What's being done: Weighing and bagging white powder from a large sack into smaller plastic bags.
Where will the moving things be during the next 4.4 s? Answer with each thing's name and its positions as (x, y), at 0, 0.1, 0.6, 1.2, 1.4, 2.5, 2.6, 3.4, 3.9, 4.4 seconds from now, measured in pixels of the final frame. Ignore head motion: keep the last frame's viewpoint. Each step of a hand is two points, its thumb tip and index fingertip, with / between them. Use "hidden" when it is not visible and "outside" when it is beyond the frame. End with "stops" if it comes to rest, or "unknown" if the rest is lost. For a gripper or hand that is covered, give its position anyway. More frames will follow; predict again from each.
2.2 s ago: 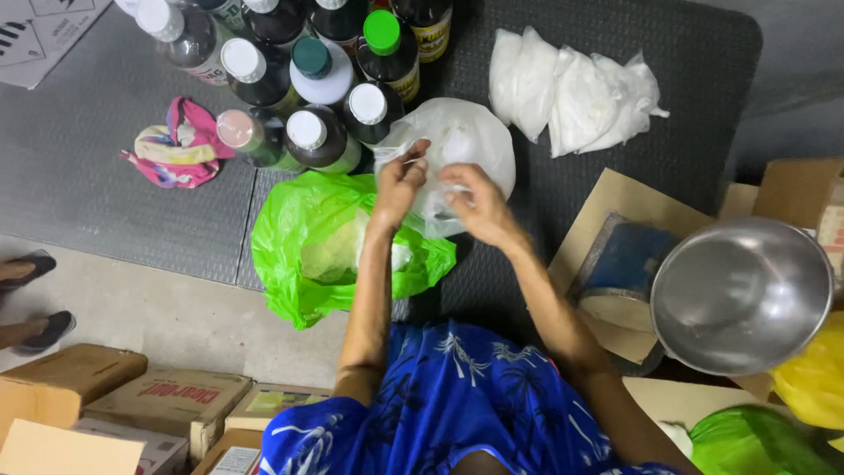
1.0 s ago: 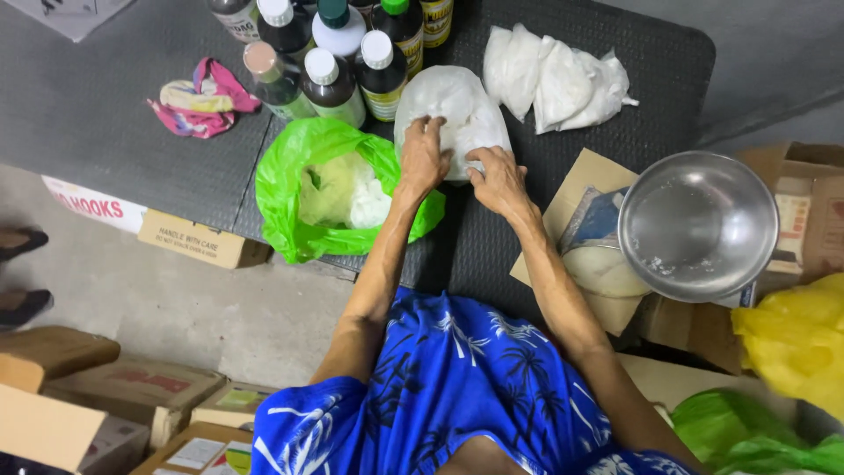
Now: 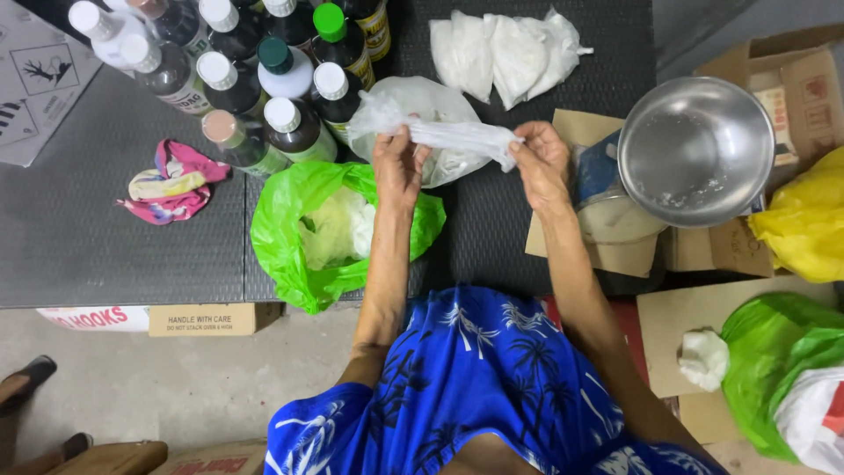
small clear plastic bag: (462, 137) (463, 140) (505, 163) (524, 172) (530, 180) (504, 202) (505, 205) (507, 202) (490, 200) (512, 201)
left hand: (400, 127)/(401, 115) (415, 131)/(413, 115) (497, 175)/(510, 156) (487, 169)/(493, 162) (478, 172)/(485, 169) (459, 182)/(474, 182) (462, 180)/(472, 179) (468, 184)/(477, 176) (455, 179)/(458, 174) (481, 214)/(481, 208)
right hand: (511, 143)/(519, 131) (514, 158)/(517, 146) (528, 165)/(528, 159) (580, 169)/(581, 168) (590, 171)/(589, 169) (541, 214)/(537, 206) (535, 210)/(530, 208) (543, 185)/(539, 192) (523, 206)/(517, 199) (550, 185)/(545, 171)

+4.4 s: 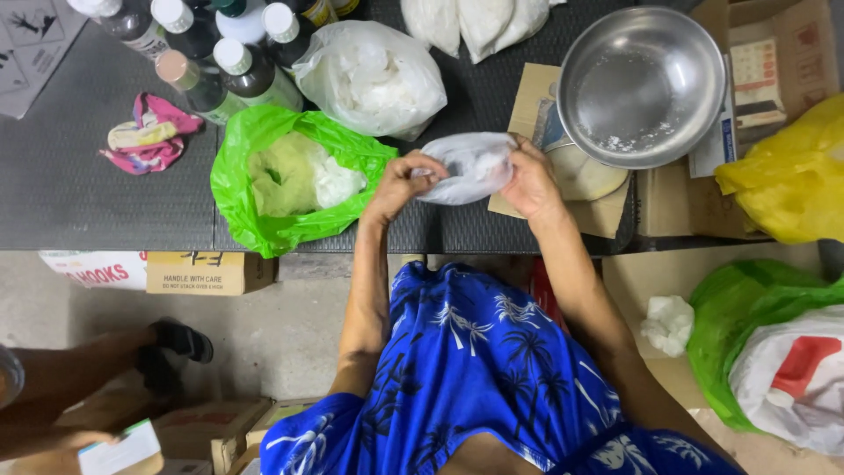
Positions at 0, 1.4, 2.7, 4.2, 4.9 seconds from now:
small clear plastic bag: (467, 168) (628, 74) (595, 88) stops
red plastic scoop: (803, 365) (803, 365) (806, 354) (781, 413) (766, 360)
large white sack of powder: (791, 380) (791, 380) (791, 380) outside outside
left hand: (436, 181)/(436, 176) (587, 115)/(604, 68) (747, 254)/(773, 238) (768, 352)/(777, 327) (761, 349)/(766, 324)
right hand: (507, 150)/(503, 135) (691, 101)/(677, 25) (801, 371)/(819, 360) (801, 436)/(801, 409) (765, 375)/(782, 374)

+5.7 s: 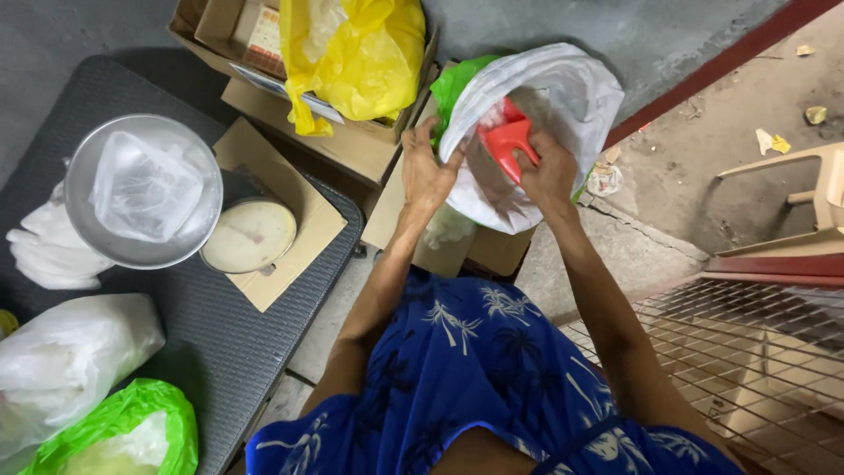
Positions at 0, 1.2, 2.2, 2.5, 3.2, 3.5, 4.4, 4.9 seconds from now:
small clear plastic bag: (146, 187) (146, 187) (192, 182) (183, 191) (179, 196) (169, 185) (157, 190) (162, 186)
red plastic scoop: (508, 140) (533, 150) (207, 204) (194, 197) (136, 212) (126, 202) (143, 194) (249, 168)
large white sack of powder: (530, 135) (515, 147) (487, 159) stops
left hand: (462, 147)/(436, 118) (431, 157)/(425, 134) (151, 212)/(135, 192) (128, 205)/(122, 197) (136, 199)/(138, 191) (133, 198)/(138, 190) (126, 198)/(124, 185) (89, 206)/(46, 193)
right hand: (515, 153)/(527, 143) (563, 185)/(581, 187) (238, 205)/(241, 189) (215, 197)/(211, 181) (150, 189)/(155, 191) (138, 196)/(141, 186) (174, 186)/(165, 186) (291, 179)/(311, 159)

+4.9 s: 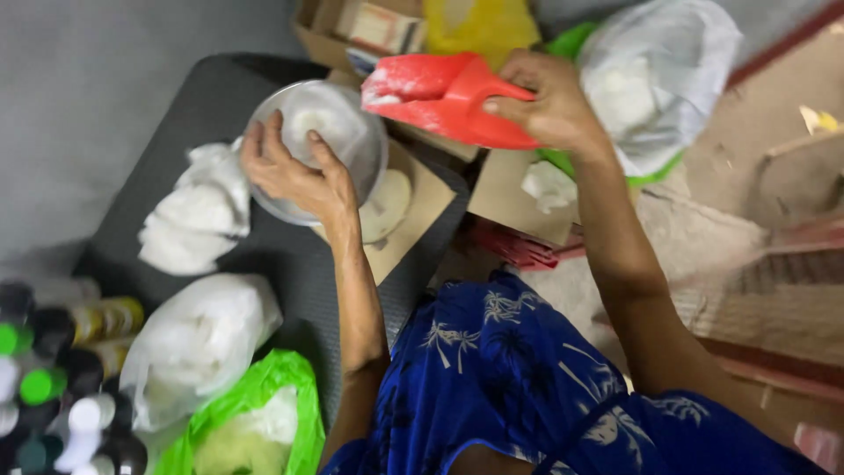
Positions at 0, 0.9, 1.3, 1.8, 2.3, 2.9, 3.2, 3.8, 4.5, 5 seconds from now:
small clear plastic bag: (320, 132) (320, 132) (320, 132) (320, 132) (320, 132) (320, 132) (320, 132) (320, 132) (366, 118) (369, 129)
red plastic scoop: (446, 98) (684, 106) (669, 92) (653, 83) (674, 79) (711, 84) (735, 79) (656, 58) (431, 123) (399, 117)
large white sack of powder: (653, 82) (710, 68) (707, 68) (708, 70) (706, 70) (708, 67) (702, 69) (683, 97) stops
left hand: (309, 130)/(274, 117) (639, 100)/(617, 55) (622, 99)/(604, 68) (625, 100)/(611, 67) (621, 93)/(610, 67) (610, 85)/(607, 50) (611, 84)/(601, 58) (525, 136)/(531, 108) (346, 144)/(335, 138) (327, 138)/(331, 129)
right hand: (490, 105)/(508, 86) (708, 97)/(709, 103) (689, 98)/(689, 86) (664, 90)/(672, 76) (689, 89)/(702, 79) (733, 105)/(749, 103) (771, 105)/(792, 105) (716, 81)/(739, 73) (455, 117)/(453, 92) (420, 112)/(413, 96)

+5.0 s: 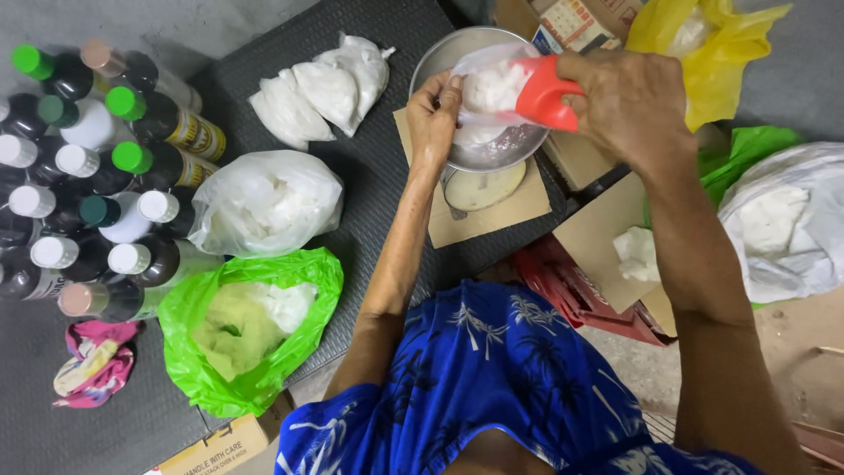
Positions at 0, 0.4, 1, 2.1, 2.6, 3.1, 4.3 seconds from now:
red plastic scoop: (541, 91) (541, 87) (540, 86) outside outside (802, 202) (811, 251)
large white sack of powder: (786, 222) (786, 222) (786, 222) (786, 222) outside outside outside
left hand: (457, 79)/(462, 73) (455, 78)/(458, 67) (451, 78)/(455, 64) (613, 108)/(610, 74) (779, 213)/(785, 178) (766, 209)/(772, 159) (540, 146)/(519, 120)
right hand: (563, 97)/(566, 78) (561, 97)/(570, 82) (563, 87)/(556, 68) outside outside (779, 200)/(797, 170) (635, 131)/(638, 103)

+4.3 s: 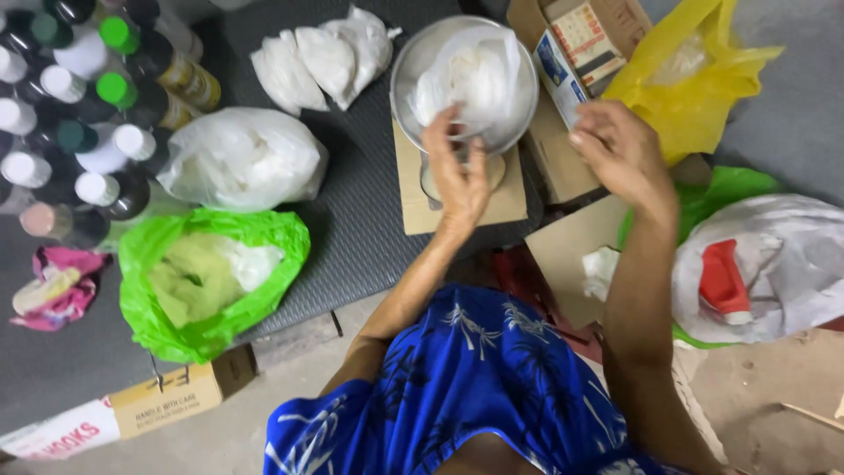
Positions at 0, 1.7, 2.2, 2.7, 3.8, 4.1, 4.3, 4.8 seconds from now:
small clear plastic bag: (470, 84) (443, 22) (481, 49) (453, 75) (510, 56) (467, 113) (466, 104) (448, 114)
left hand: (482, 135)/(463, 106) outside outside (443, 108)/(409, 11) (472, 102)/(467, 85) (466, 126)/(468, 95) (473, 123)/(467, 94) (455, 107)/(451, 91)

